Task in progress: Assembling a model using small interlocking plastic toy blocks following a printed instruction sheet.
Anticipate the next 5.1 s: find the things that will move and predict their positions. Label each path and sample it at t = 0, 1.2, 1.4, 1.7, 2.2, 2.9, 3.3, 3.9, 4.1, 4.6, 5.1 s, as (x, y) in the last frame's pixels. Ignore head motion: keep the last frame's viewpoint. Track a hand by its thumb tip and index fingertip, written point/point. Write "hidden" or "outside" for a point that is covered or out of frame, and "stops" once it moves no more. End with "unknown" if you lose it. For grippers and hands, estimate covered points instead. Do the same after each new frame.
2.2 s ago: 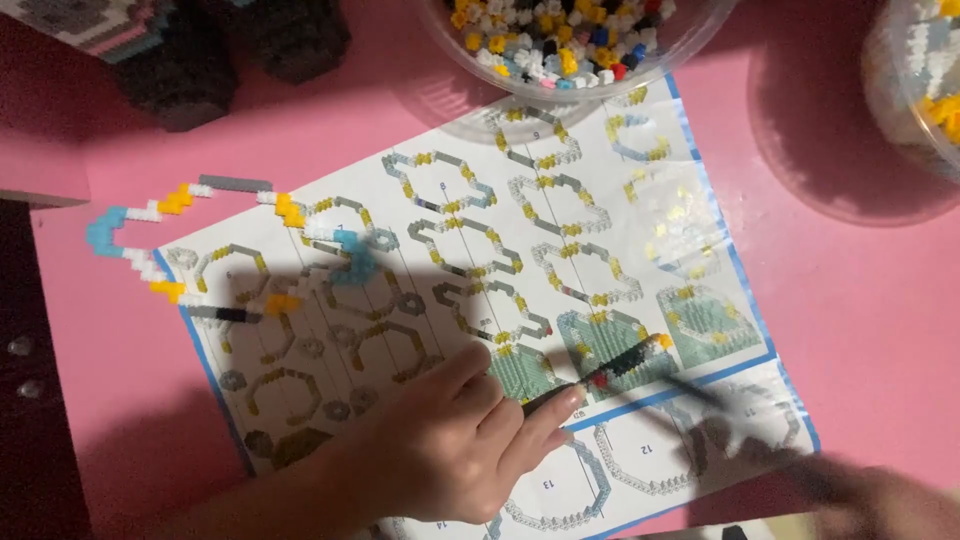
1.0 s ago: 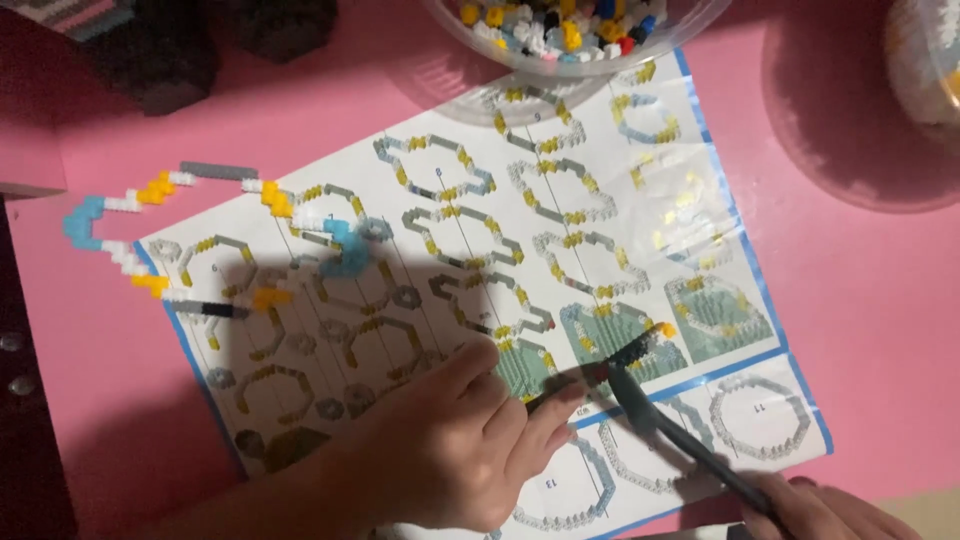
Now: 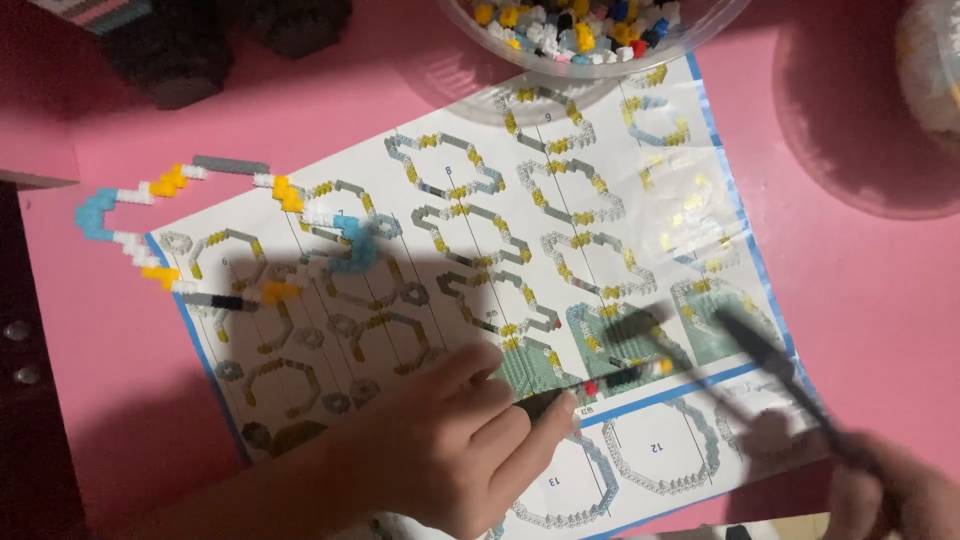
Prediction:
small black toy hammer: (798, 393) (851, 292) stops
straight strip of black, white, red and yellow blocks: (621, 380) (602, 351) (610, 347) (624, 342) (624, 342) (624, 342) (624, 342) (613, 351) (609, 353) (600, 361) (637, 374)
tiny white block: hidden hidden hidden hidden hidden hidden (615, 92) (554, 324) (568, 321) (548, 335) (564, 351)
left hand: (574, 403)/(573, 393) (561, 380)/(532, 344) (543, 364)/(516, 335) (533, 369)/(516, 345) (506, 338)/(499, 335) (506, 339)/(497, 343) (493, 331)/(497, 275) (536, 343)/(551, 335) (550, 295)/(561, 301) (541, 338)/(541, 317) (549, 351)/(572, 335)
right hand: (816, 461)/(792, 422) (612, 384)/(613, 338) (616, 339)/(633, 261) outside outside outside (615, 103)/(612, 109) (559, 351)/(561, 339) (616, 350)/(623, 331) (607, 369)/(607, 344) (647, 396)/(645, 373)

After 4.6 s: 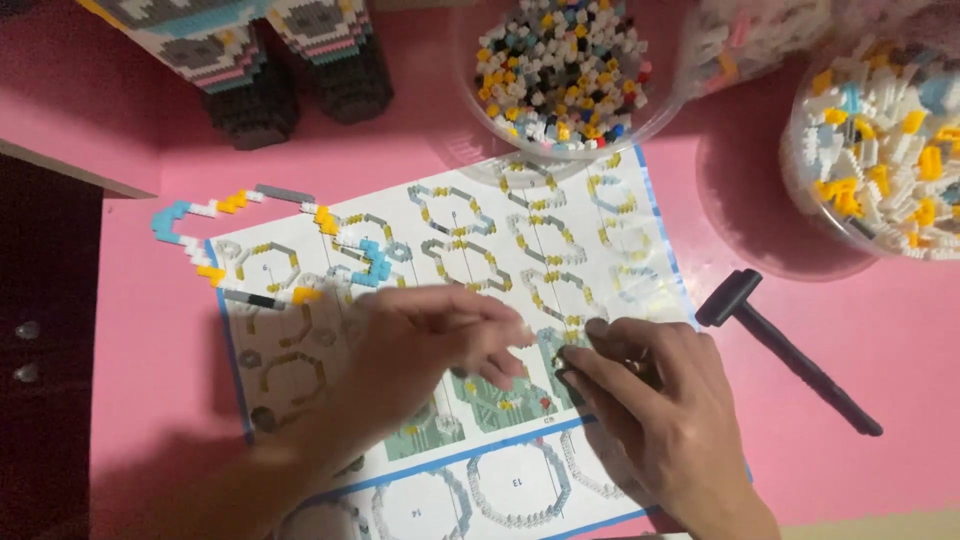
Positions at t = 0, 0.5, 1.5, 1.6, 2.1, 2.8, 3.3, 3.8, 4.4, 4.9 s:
small black toy hammer: (785, 349) (785, 349) (785, 349) (785, 349) (785, 349) (785, 349) (793, 342) (727, 408) (702, 445) (692, 437)
straight strip of black, white, red and yellow blocks: (567, 361) (595, 371) (586, 405) (585, 405) (577, 394) (566, 368) (594, 364) stops
tiny white block: (526, 332) (539, 350) (566, 397) (566, 398) (566, 390) hidden hidden hidden hidden hidden
left hand: (521, 331)/(522, 320) (527, 345)/(546, 340) (559, 397)/(570, 388) (560, 396)/(570, 386) (550, 388)/(561, 374) (538, 358)/(529, 348) (567, 467)/(554, 416) (548, 391)/(544, 363) (544, 392)/(543, 364) (547, 388)/(549, 355)
right hand: (572, 368)/(572, 344) (601, 385)/(600, 368) (596, 417)/(589, 399) (594, 418)/(587, 399) (588, 406)/(581, 387) (581, 372)/(570, 352) (811, 391)/(839, 371) (797, 467)/(797, 457) (734, 487)/(729, 503) (729, 486)/(738, 470)

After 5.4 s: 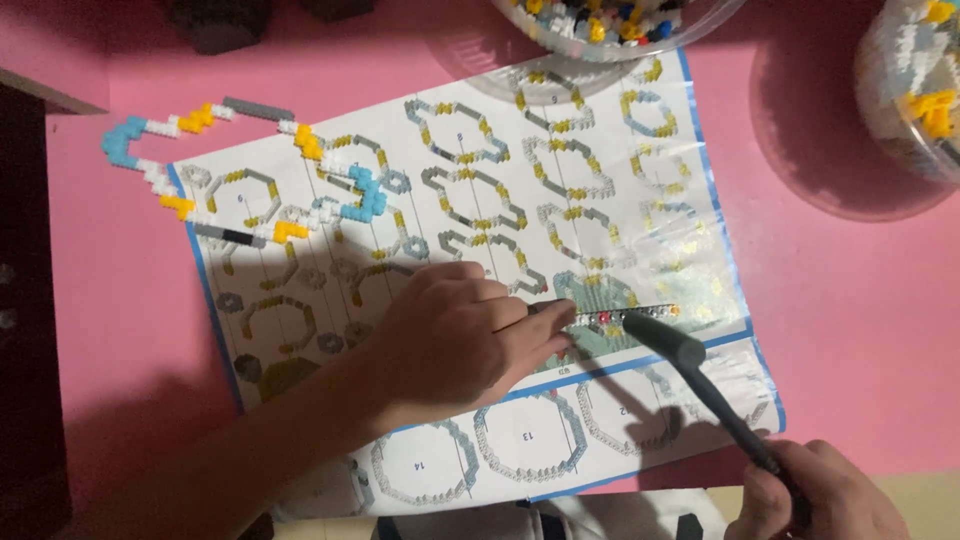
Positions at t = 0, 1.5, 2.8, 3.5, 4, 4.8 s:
small black toy hammer: (720, 408) (711, 373) (735, 365) (848, 268) stops
straight strip of black, white, red and yellow blocks: (622, 315) (620, 306) (620, 312) (621, 347) (622, 332) (630, 327)
left hand: (563, 339)/(565, 307) (570, 340)/(580, 316) (572, 339)/(585, 315) (548, 323)/(587, 308) (577, 367)/(571, 279) (588, 395)/(609, 331)
right hand: (768, 453)/(752, 446) (760, 435)/(762, 422) (781, 440)/(784, 432) (893, 331)/(896, 321) (699, 376)/(716, 381) (726, 403)/(709, 390)

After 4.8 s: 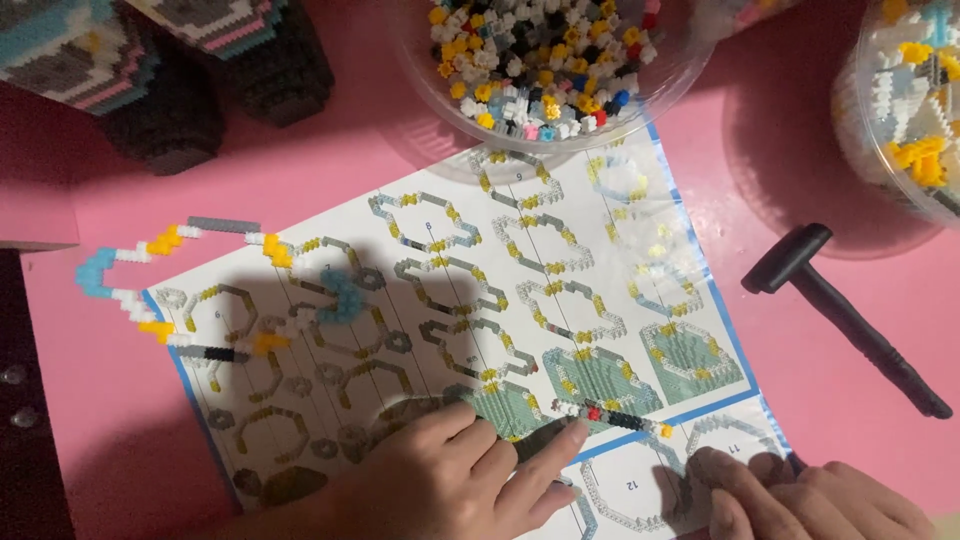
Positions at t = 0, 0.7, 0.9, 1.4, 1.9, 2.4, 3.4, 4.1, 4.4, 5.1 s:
straight strip of black, white, red and yellow blocks: (612, 417) (609, 415) (614, 419) (598, 452) (560, 510) (552, 499) (547, 458) (559, 457) (597, 466) (597, 459)
left hand: (579, 490)/(591, 423) (567, 465)/(556, 387) (566, 438)/(565, 387) (526, 481)/(547, 445) outside/(529, 463) (521, 493)/(537, 471) (541, 455)/(533, 434) (558, 509)/(533, 484) (476, 353)/(484, 355) (507, 36)/(478, 55)
right hand: (727, 472)/(709, 454) (707, 454)/(700, 454) (717, 468)/(700, 447) (595, 505)/(649, 436) (609, 496)/(602, 501) (561, 508)/(567, 479) (546, 460)/(558, 446) (556, 464)/(566, 449) (592, 474)/(601, 462) (598, 473)/(600, 450)

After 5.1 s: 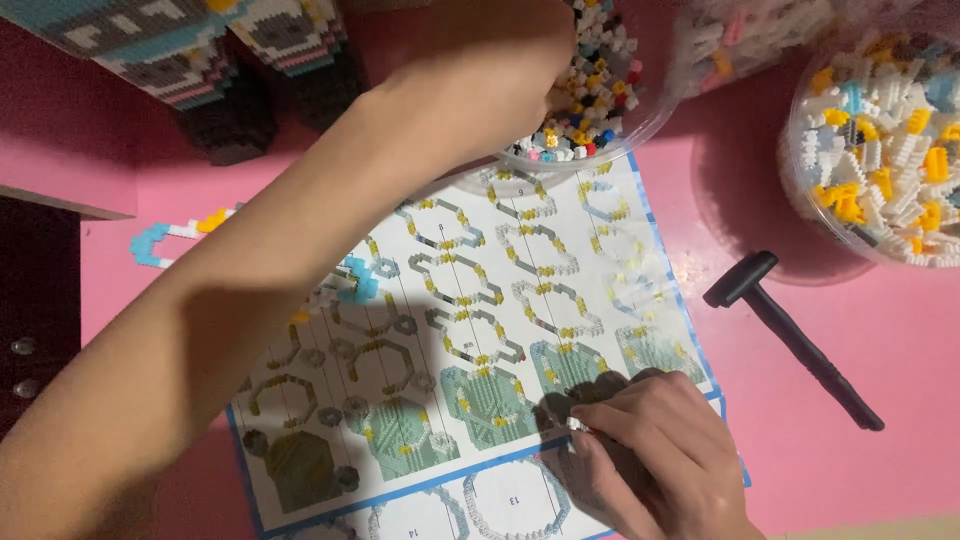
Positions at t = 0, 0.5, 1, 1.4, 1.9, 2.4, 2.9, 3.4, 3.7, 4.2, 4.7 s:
straight strip of black, white, red and yellow blocks: (578, 424) (579, 424) (580, 425) (578, 424) (575, 422) (577, 424) (578, 423) (592, 424) (602, 416) (612, 423) (589, 434)
tiny yellow block: hidden hidden hidden hidden hidden hidden hidden (591, 114) (531, 405) (572, 411) (571, 421)
left hand: (525, 78)/(500, 90) (550, 68)/(525, 96) (549, 164)/(543, 155) (490, 66)/(527, 22) (439, 67)/(461, 82) (452, 74)/(467, 82) (493, 90)/(496, 84) (557, 152)/(556, 143) (527, 408)/(543, 388) (562, 411)/(586, 408) (563, 419)/(583, 433)
right hand: (578, 436)/(581, 420) (575, 433)/(582, 418) (576, 432)/(584, 423) (574, 432)/(580, 419) (571, 425)/(578, 418) (570, 427)/(577, 415) (570, 428)/(577, 415) (582, 428)/(586, 418) (598, 422)/(603, 402) (607, 424)/(603, 400) (589, 441)/(591, 425)

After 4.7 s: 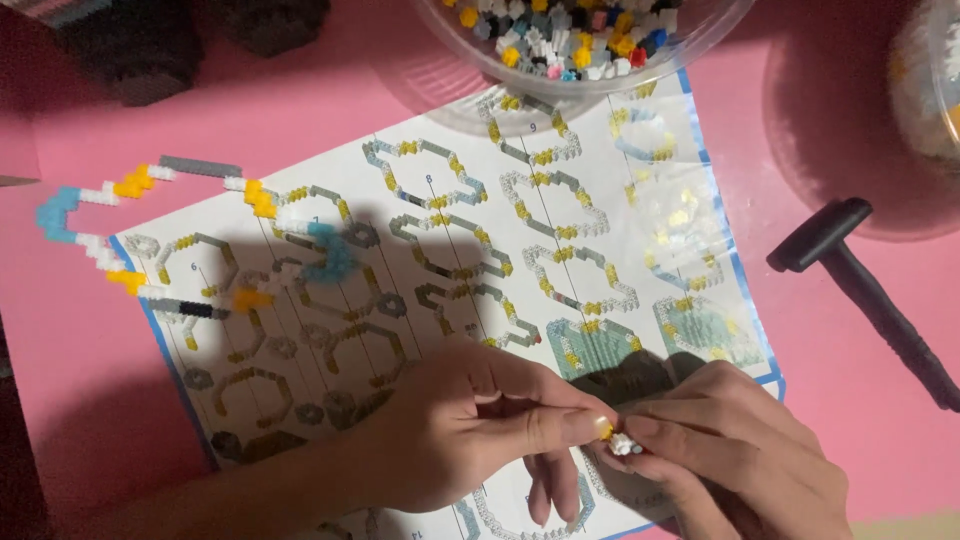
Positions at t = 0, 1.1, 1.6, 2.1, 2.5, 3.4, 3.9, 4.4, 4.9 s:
small black toy hammer: (870, 297) (870, 297) (870, 297) (870, 297) (870, 297) (870, 297) (870, 297) (870, 297) (865, 322)
straight strip of black, white, red and yellow blocks: (629, 445) (614, 431) (616, 429) (618, 436) (619, 440) (616, 435) (614, 427) (655, 401) (676, 410)
tiny yellow block: (603, 428) (594, 425) (596, 432) (594, 427) (595, 429) (593, 428) (595, 425) (610, 389) (617, 389)
left hand: (595, 427)/(618, 440) (587, 425)/(613, 446) (589, 429)/(610, 449) (592, 415)/(617, 451) (594, 415)/(618, 457) (590, 417)/(610, 452) (588, 416)/(608, 445) (577, 415)/(573, 395) (562, 413)/(616, 401)
right hand: (628, 457)/(630, 432) (624, 443)/(625, 421) (630, 439)/(631, 432) (619, 445)/(629, 429) (641, 454)/(634, 430) (635, 447)/(629, 430) (627, 437)/(620, 421) (648, 428)/(687, 371) (915, 396)/(931, 378)

